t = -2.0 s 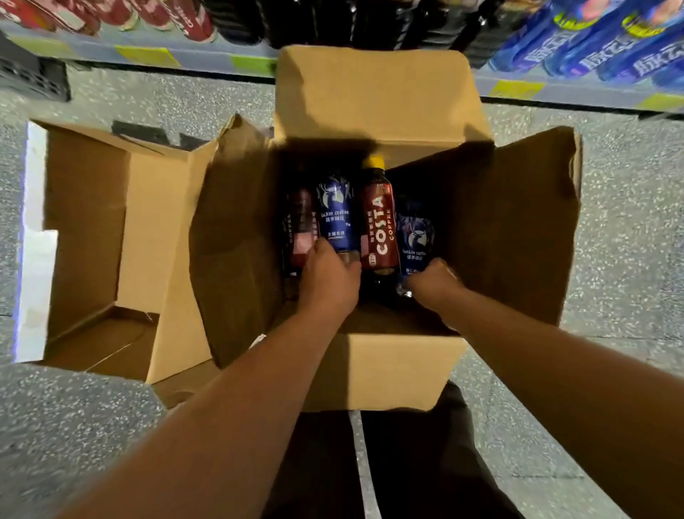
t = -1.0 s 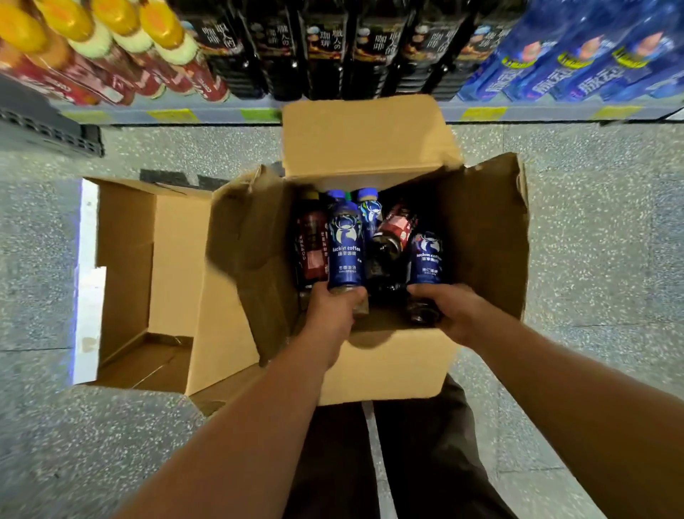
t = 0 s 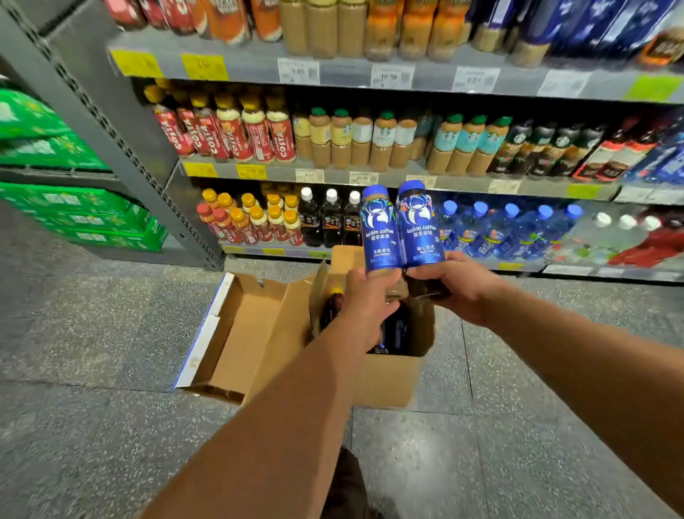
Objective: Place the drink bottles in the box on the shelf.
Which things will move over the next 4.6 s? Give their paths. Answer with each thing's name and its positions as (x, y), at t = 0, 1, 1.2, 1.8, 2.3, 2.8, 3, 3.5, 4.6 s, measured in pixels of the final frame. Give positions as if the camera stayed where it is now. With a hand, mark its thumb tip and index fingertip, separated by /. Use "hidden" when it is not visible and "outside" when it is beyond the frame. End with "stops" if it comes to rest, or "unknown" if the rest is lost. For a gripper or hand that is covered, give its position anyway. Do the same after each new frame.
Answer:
blue Luckin latte bottle: (382, 238) hidden hidden outside outside outside outside outside outside
blue Luckin black coffee bottle: (420, 235) hidden outside outside outside outside outside outside outside
left hand: (400, 271)/(387, 265) outside outside outside outside outside outside outside outside
right hand: (408, 277)/(411, 263) outside outside outside outside outside outside outside outside

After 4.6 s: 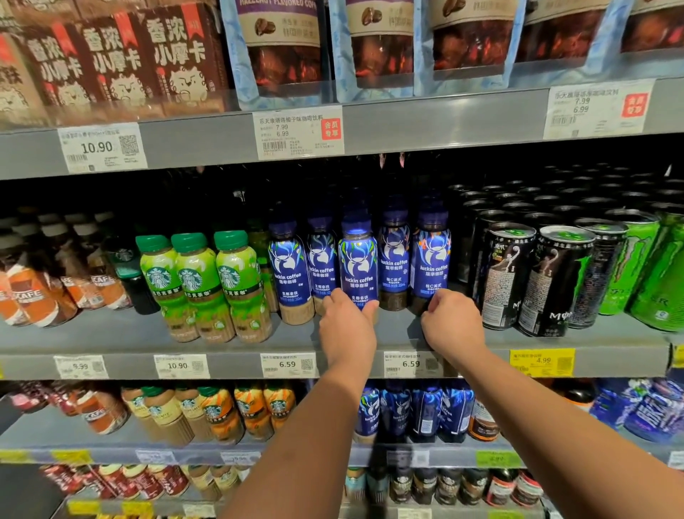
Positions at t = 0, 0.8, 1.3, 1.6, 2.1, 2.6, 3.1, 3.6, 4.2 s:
left hand: (372, 295)/(345, 298) (266, 409)/(261, 385) outside outside outside outside outside outside outside
right hand: (432, 310)/(434, 310) (329, 396)/(340, 367) outside outside outside outside outside outside outside

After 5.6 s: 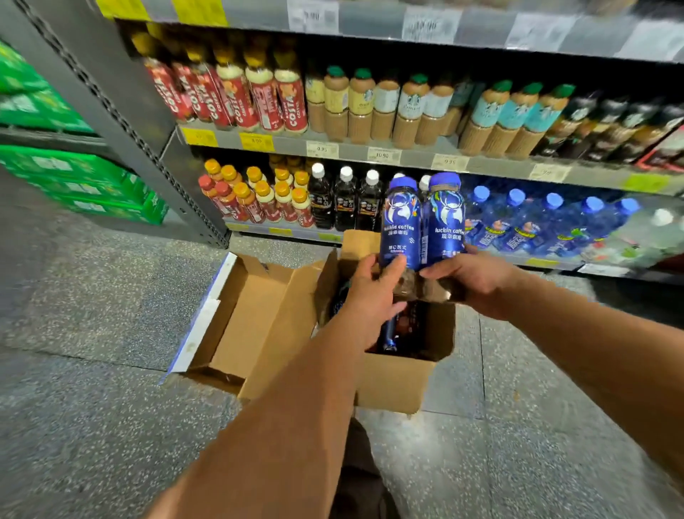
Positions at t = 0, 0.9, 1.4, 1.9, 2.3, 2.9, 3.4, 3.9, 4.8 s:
blue Luckin black coffee bottle: (401, 235) hidden hidden hidden hidden hidden hidden outside outside
blue Luckin latte bottle: (445, 233) hidden hidden hidden hidden hidden outside outside hidden

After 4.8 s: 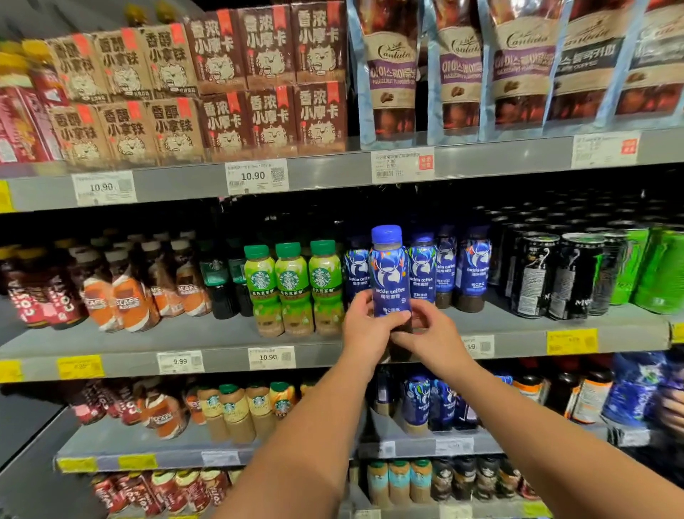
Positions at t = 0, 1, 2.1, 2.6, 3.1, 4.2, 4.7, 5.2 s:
blue Luckin black coffee bottle: (390, 286) (450, 276) (454, 277) (454, 277) (454, 277) hidden hidden hidden
left hand: (409, 318)/(389, 295) (421, 276)/(435, 294) (382, 288)/(395, 304) (371, 310)/(367, 313) (305, 418)/(304, 407) outside outside outside
right hand: (393, 340)/(394, 311) (444, 312)/(447, 295) (386, 324)/(384, 319) (396, 320)/(402, 321) (341, 413)/(352, 398) outside outside outside

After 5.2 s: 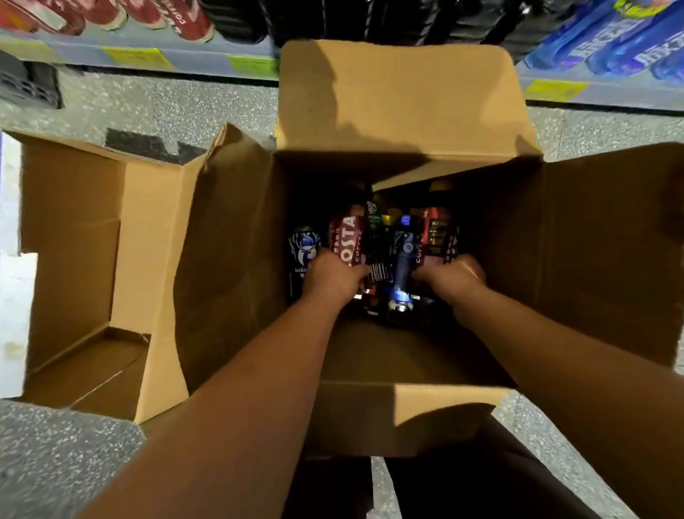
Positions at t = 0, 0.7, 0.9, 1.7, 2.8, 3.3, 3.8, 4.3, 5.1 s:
red Costa coffee bottle with yellow cap: (346, 241) (380, 257) (375, 263) hidden hidden hidden hidden hidden hidden
red Costa coffee bottle with yellow cap: (435, 241) (487, 264) (581, 310) hidden hidden hidden hidden hidden hidden
left hand: (371, 266)/(340, 255) (421, 318)/(371, 275) (463, 379)/(384, 287) unknown
right hand: (414, 273)/(423, 271) (442, 388)/(436, 286) outside/(445, 392) unknown

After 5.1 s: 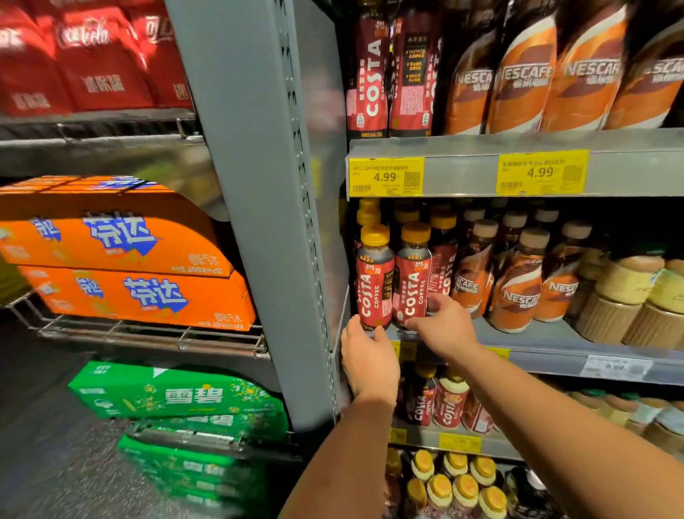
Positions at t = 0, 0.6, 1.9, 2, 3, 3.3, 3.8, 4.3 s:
left hand: (375, 323)/(370, 317) (569, 333)/(526, 321) unknown
right hand: (406, 318)/(415, 305) (640, 324)/(609, 298) unknown

